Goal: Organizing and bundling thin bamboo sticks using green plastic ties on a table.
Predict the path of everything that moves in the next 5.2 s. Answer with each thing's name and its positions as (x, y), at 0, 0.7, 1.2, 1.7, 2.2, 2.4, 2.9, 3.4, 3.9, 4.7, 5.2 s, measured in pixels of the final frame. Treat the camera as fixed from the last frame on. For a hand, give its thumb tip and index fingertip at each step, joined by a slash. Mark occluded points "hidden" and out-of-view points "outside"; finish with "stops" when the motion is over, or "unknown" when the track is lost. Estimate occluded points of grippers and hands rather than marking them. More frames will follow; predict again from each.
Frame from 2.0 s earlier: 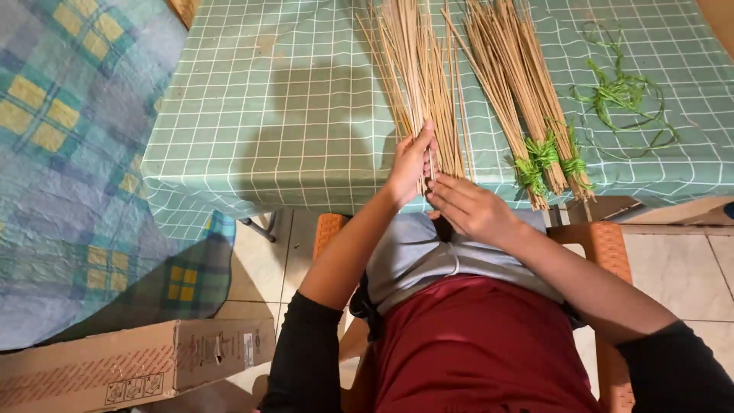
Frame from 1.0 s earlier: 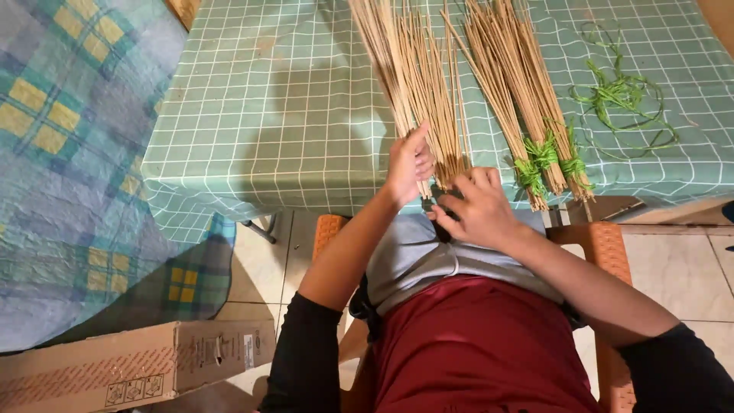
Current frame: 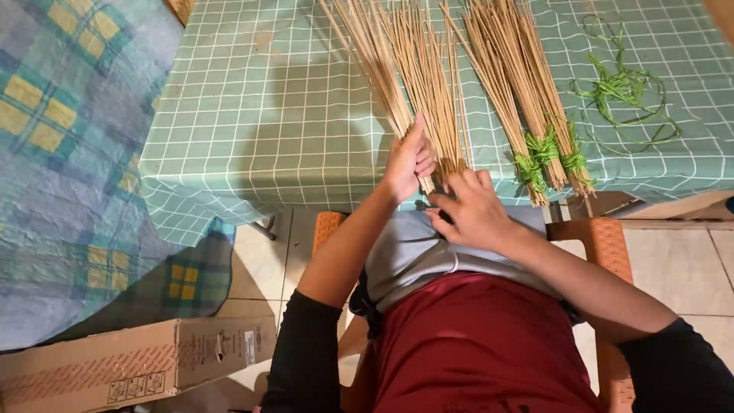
untied bunch of bamboo sticks: (384, 78) (382, 79) (400, 78) (400, 76) (402, 76) (402, 77) (405, 79) (385, 77) (383, 76) (401, 78) (407, 79)
thin bamboo stick: hidden hidden hidden (451, 101) (456, 89) (434, 89) hidden hidden hidden hidden hidden
left hand: (420, 114)/(413, 155) (416, 113)/(414, 149) (422, 117)/(421, 145) (427, 119)/(423, 145) (417, 113)/(434, 138) (421, 117)/(437, 136) (438, 118)/(438, 155) (417, 120)/(418, 145) (411, 115)/(418, 144) (431, 120)/(428, 154) (433, 123)/(425, 152)
right hand: (429, 212)/(435, 204) (427, 210)/(431, 202) (469, 189)/(450, 177) (468, 181)/(462, 179) (470, 195)/(463, 196) (450, 200)/(448, 205) (439, 201)/(437, 199) (426, 222)/(433, 220) (428, 220)/(437, 218) (430, 218)/(424, 206) (484, 198)/(458, 180)

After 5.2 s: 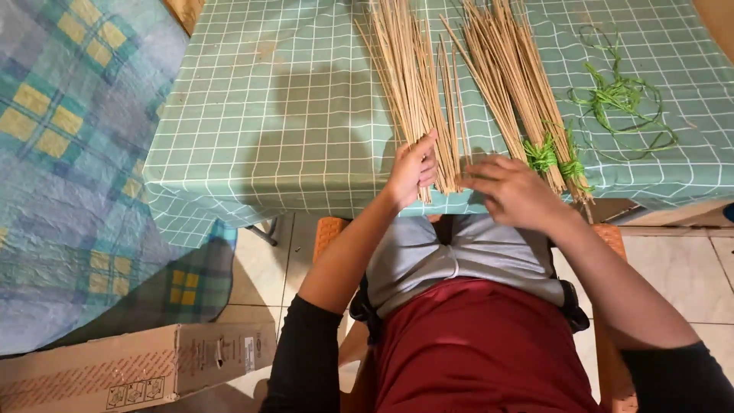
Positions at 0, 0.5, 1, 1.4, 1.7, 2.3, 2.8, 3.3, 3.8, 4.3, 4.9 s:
untied bunch of bamboo sticks: (407, 87) (411, 89) (410, 89) (408, 88) (416, 88) (412, 91) (434, 100) (406, 92) (420, 94) (419, 92) (412, 89)
thin bamboo stick: (461, 112) (462, 110) (422, 103) hidden hidden hidden hidden hidden hidden hidden hidden
thin bamboo stick: hidden hidden hidden hidden hidden hidden hidden hidden (460, 112) (463, 109) (424, 101)
left hand: (433, 130)/(425, 158) (437, 132)/(427, 158) (447, 137)/(436, 158) (442, 140)/(428, 156) (444, 134)/(437, 166) (439, 137)/(435, 164) (459, 149)/(444, 186) (434, 130)/(427, 163) (446, 140)/(436, 166) (443, 140)/(438, 163) (445, 140)/(443, 163)
right hand: (483, 203)/(457, 186) (476, 179)/(473, 175) (433, 219)/(434, 222) (425, 228)/(424, 221) (433, 211)/(438, 209) (431, 228)/(431, 225) (439, 231)/(458, 232) (469, 211)/(468, 181) (475, 181)/(464, 170) (477, 180)/(475, 173) (444, 217)/(449, 215)

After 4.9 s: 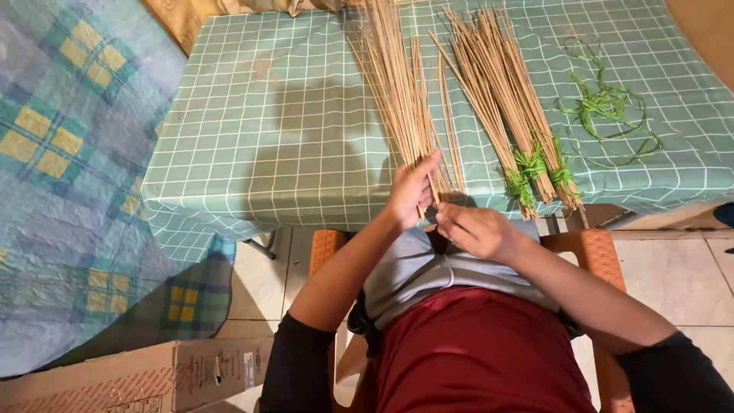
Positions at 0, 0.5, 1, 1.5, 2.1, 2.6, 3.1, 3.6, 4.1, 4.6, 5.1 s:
untied bunch of bamboo sticks: (401, 103) (400, 102) (409, 99) (429, 98) (407, 92) (407, 95) (409, 98) (405, 100) (413, 101) (395, 104) (418, 110)
thin bamboo stick: hidden hidden hidden hidden hidden hidden (449, 118) (457, 118) (424, 119) hidden hidden
left hand: (435, 152)/(435, 174) (432, 155)/(426, 179) (438, 153)/(430, 179) (450, 154)/(437, 184) (433, 148)/(429, 172) (433, 155)/(426, 172) (434, 157)/(424, 173) (429, 152)/(426, 172) (448, 152)/(437, 175) (433, 148)/(431, 180) (449, 153)/(438, 188)
right hand: (437, 227)/(442, 224) (427, 229)/(433, 227) (420, 243)/(421, 226) (434, 225)/(440, 207) (452, 227)/(450, 196) (443, 212)/(442, 209) (447, 206)/(446, 200) (476, 194)/(465, 181) (435, 229)/(432, 226) (431, 225)/(430, 222) (427, 229)/(441, 203)

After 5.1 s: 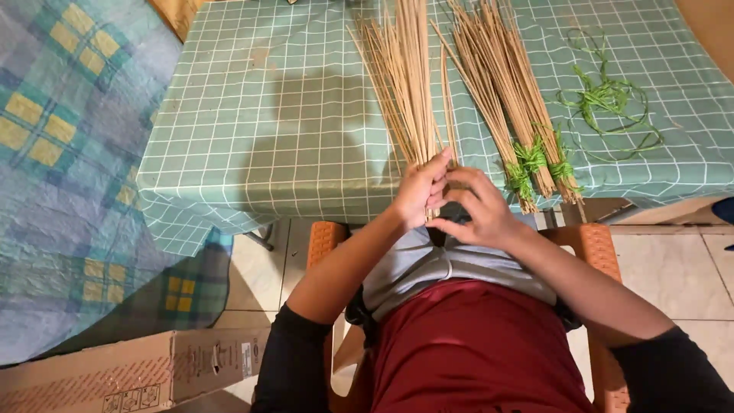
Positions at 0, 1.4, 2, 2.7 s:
thin bamboo stick: (448, 109) (452, 110) (428, 103) hidden
left hand: (450, 143)/(439, 179) (434, 138)/(427, 166) (436, 139)/(442, 160) (437, 135)/(432, 170)
right hand: (427, 220)/(442, 194) (471, 175)/(460, 167) (446, 205)/(438, 197) (433, 214)/(442, 183)

